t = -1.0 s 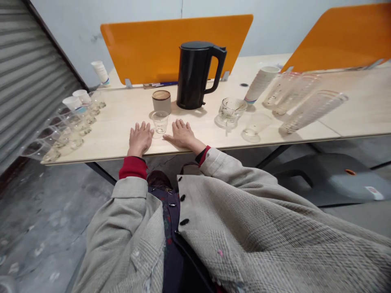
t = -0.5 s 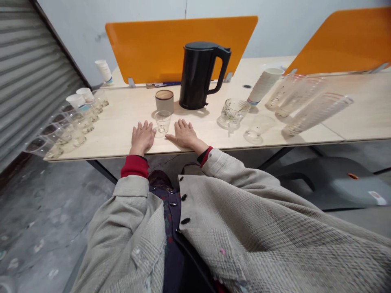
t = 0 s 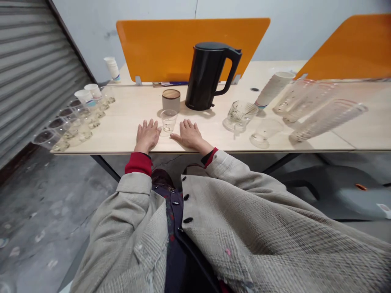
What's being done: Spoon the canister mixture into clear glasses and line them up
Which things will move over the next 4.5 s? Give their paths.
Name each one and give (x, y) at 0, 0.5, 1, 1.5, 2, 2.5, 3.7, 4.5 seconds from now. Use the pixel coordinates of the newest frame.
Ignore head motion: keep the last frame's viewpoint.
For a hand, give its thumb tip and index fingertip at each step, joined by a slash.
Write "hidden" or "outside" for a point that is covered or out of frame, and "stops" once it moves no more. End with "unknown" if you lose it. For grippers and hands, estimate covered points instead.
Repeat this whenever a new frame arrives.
right hand: (169, 133)/(181, 123) (170, 134)/(181, 122) (170, 134)/(181, 122) (170, 134)/(181, 122) (170, 134)/(180, 123) (170, 133)/(181, 122) (119, 94)/(115, 92) (119, 94)/(120, 97)

